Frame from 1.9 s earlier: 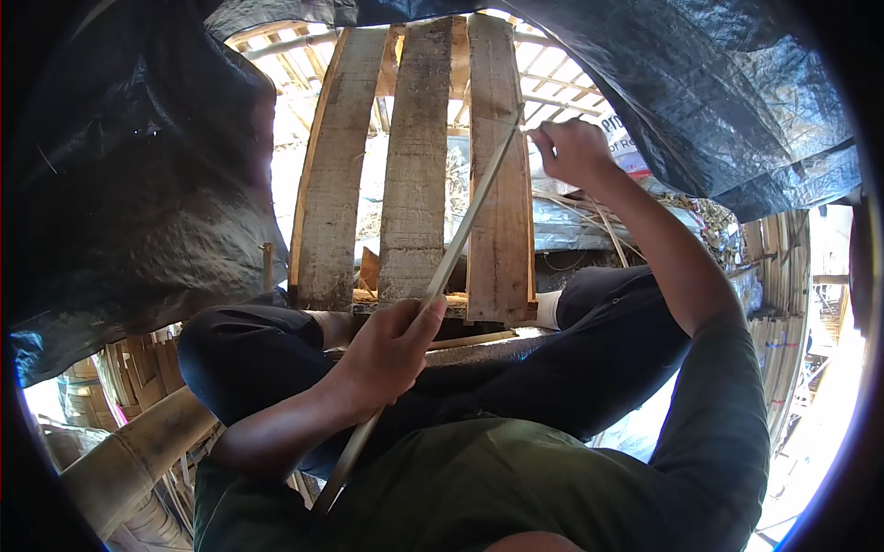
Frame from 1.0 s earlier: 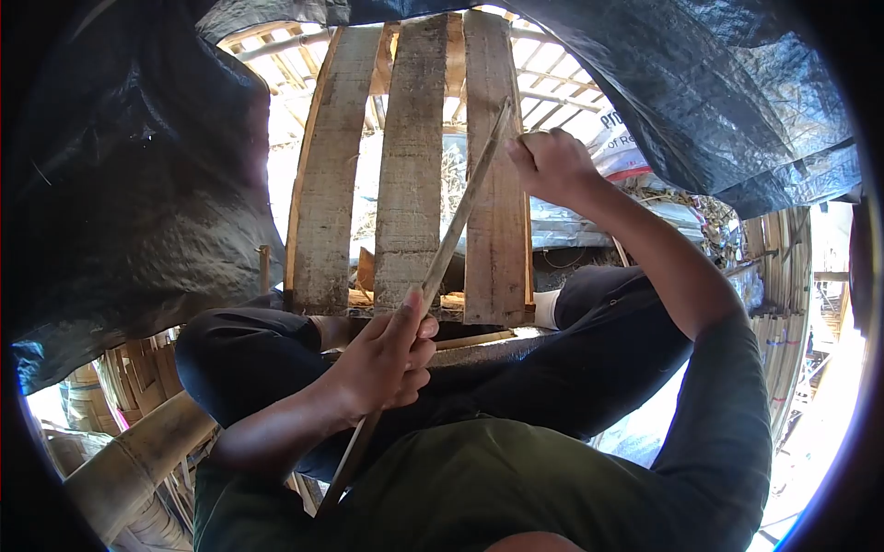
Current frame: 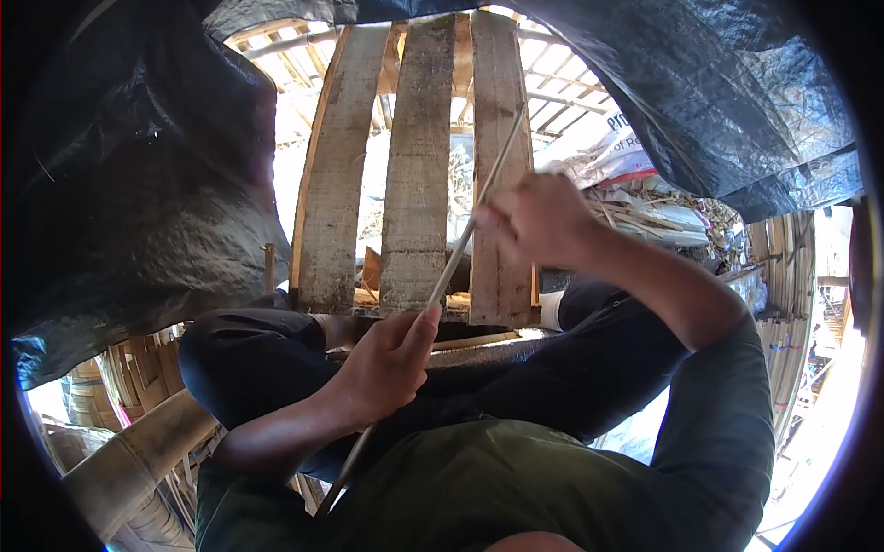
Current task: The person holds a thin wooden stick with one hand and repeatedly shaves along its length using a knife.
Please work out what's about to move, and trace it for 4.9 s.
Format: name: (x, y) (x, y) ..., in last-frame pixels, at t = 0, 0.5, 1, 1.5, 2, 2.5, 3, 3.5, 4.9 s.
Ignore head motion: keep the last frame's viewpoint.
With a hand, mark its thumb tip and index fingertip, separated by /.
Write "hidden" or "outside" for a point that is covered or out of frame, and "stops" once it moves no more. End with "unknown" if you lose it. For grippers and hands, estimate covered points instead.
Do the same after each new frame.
knife with pink handle: (479, 211) (515, 150) (492, 191) (526, 139) (503, 181) (531, 141) (533, 142) (494, 181) (597, 115)
right hand: (479, 208)/(519, 225) (509, 151)/(538, 172) (492, 192)/(527, 206) (518, 140)/(546, 162) (502, 184)/(535, 196) (528, 142)/(546, 156) (525, 144)/(547, 157) (508, 181)/(527, 185) (590, 119)/(601, 139)

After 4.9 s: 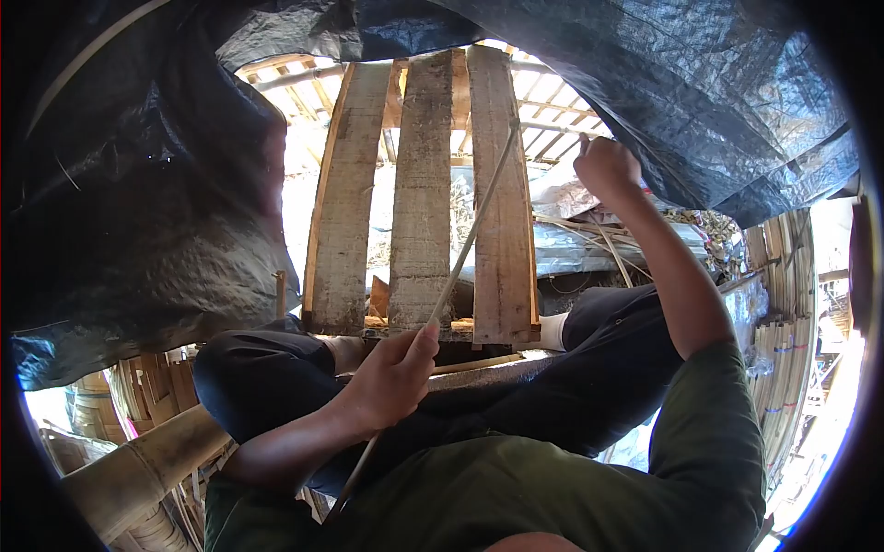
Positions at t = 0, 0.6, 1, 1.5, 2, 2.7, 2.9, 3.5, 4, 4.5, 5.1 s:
long thin wooden stick: (441, 308) (451, 305) (451, 303) (452, 301) (452, 297) (463, 294) (468, 293) (461, 286) (465, 293) stops
knife with pink handle: (584, 141) (464, 288) (485, 247) (502, 199) (475, 256) (478, 256) (515, 192) (492, 233) (511, 205) (518, 190) (523, 201)
left hand: (434, 325)/(429, 366) (447, 317)/(437, 361) (444, 315)/(434, 359) (448, 317)/(442, 353) (451, 310)/(434, 351) (468, 308)/(454, 345) (473, 307)/(455, 341) (457, 305)/(446, 345) (465, 309)/(445, 353) stops
right hand: (578, 144)/(590, 162) (478, 292)/(502, 293) (487, 257)/(502, 254) (503, 199)/(527, 216) (483, 258)/(506, 259) (483, 262)/(512, 264) (514, 192)/(540, 205) (494, 239)/(523, 247) (509, 206)/(534, 218) (519, 194)/(541, 204) (518, 202)/(541, 212)

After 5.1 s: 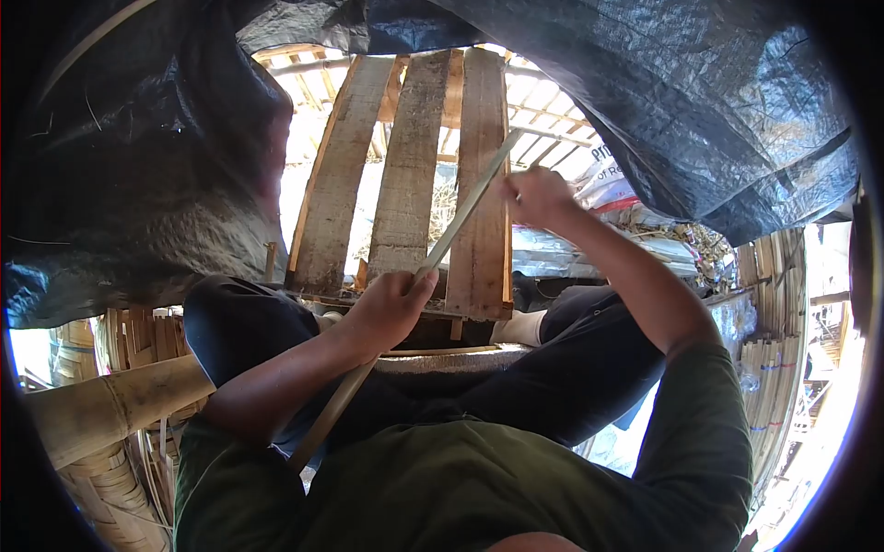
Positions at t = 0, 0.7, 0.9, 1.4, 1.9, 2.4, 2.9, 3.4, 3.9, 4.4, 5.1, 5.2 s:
knife with pink handle: (501, 184) (499, 190) (513, 163) (474, 205) (472, 210) (508, 181) (516, 164) (506, 164) (463, 210) (466, 209) (484, 177) (470, 207)
left hand: (434, 273)/(412, 315) (431, 274)/(407, 317) (432, 271)/(409, 316) (436, 276)/(413, 317) (435, 274)/(415, 316) (434, 275)/(410, 318) (432, 269)/(414, 310) (424, 258)/(418, 304) (419, 260)/(412, 308) (422, 260)/(414, 303) (422, 273)/(413, 319) (421, 276)/(409, 321)
right hand: (496, 183)/(519, 196) (502, 189)/(512, 191) (514, 166)/(531, 179) (483, 203)/(511, 215) (482, 209)/(508, 218) (502, 180)/(524, 193) (509, 169)/(530, 189) (501, 168)/(525, 190) (467, 211)/(490, 216) (469, 207)/(490, 209) (488, 179)/(516, 198) (469, 207)/(504, 229)

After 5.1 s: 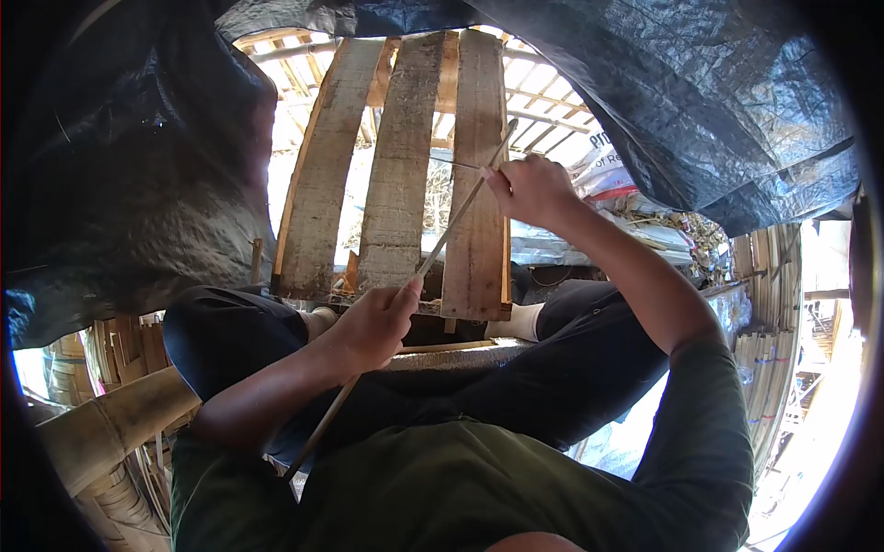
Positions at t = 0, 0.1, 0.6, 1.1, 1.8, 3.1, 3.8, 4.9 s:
long thin wooden stick: (427, 265) (427, 264) (421, 267) (418, 266) (413, 269) (415, 269) (414, 281) (421, 281)
knife with pink handle: (482, 170) (467, 203) (462, 215) (499, 171) (482, 192) (474, 192) (466, 218) (510, 165)
left hand: (416, 279)/(408, 327) (415, 282)/(403, 329) (411, 281)/(392, 328) (406, 279)/(392, 327) (403, 283)/(388, 329) (403, 281)/(388, 329) (407, 295)/(388, 337) (410, 296)/(393, 338)
right hand: (486, 172)/(516, 192) (466, 204)/(504, 227) (466, 203)/(506, 225) (493, 168)/(519, 188) (477, 193)/(505, 209) (480, 193)/(499, 196) (469, 211)/(502, 226) (506, 166)/(529, 182)

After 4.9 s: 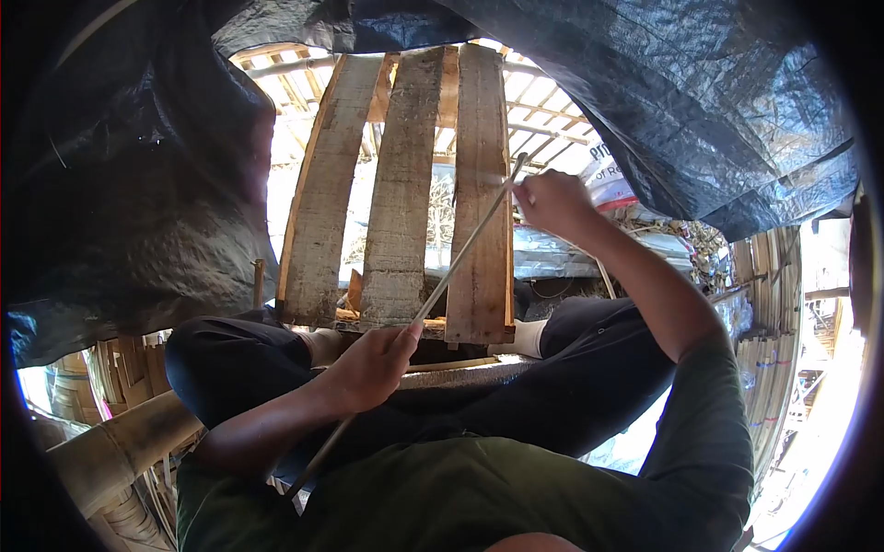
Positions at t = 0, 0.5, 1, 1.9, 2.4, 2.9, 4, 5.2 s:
long thin wooden stick: (425, 309) (422, 310) (423, 315) (379, 281) (391, 273) (390, 267) (368, 260) (362, 264)
knife with pink handle: (512, 186) (488, 219) (513, 205) (507, 229) (510, 206) (561, 143) (561, 115) (509, 97)
left hand: (416, 325)/(399, 365) (411, 328)/(395, 369) (410, 332)/(397, 373) (373, 289)/(378, 332) (384, 282)/(382, 327) (379, 278)/(378, 324) (356, 268)/(357, 318) (352, 271)/(354, 321)
right hand: (508, 188)/(531, 203) (491, 226)/(511, 225) (515, 214)/(513, 209) (513, 233)/(526, 238) (516, 210)/(531, 223) (558, 152)/(565, 170) (556, 119)/(563, 137) (524, 110)/(530, 114)

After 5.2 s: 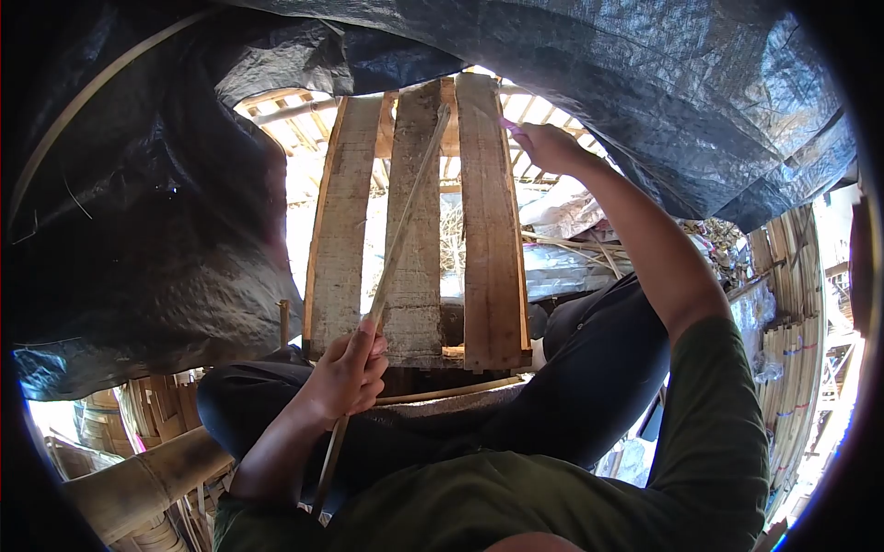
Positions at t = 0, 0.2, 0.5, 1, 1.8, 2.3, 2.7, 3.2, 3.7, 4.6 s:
long thin wooden stick: (377, 306) (380, 308) (373, 308) (372, 308) (379, 296) (422, 284) (435, 273) (446, 271) (455, 275) (466, 295)
knife with pink handle: (507, 124) (534, 133) (510, 120) (482, 132) (514, 128) (494, 160) (487, 147) (465, 141) (459, 145) (486, 122)
left hand: (369, 314)/(374, 359) (369, 317)/(375, 361) (361, 317)/(367, 361) (358, 319)/(365, 364) (372, 309)/(385, 346) (420, 294)/(427, 327) (437, 285)/(441, 319) (443, 280)/(448, 313) (463, 285)/(465, 318) (487, 325)/(472, 344)
right hand: (522, 136)/(529, 138) (531, 140)/(544, 158) (509, 117)/(526, 143) (492, 139)/(509, 152) (513, 130)/(520, 163) (455, 192)/(477, 203) (454, 192)/(472, 186) (449, 192)/(479, 177) (475, 195)/(483, 174) (497, 160)/(500, 147)

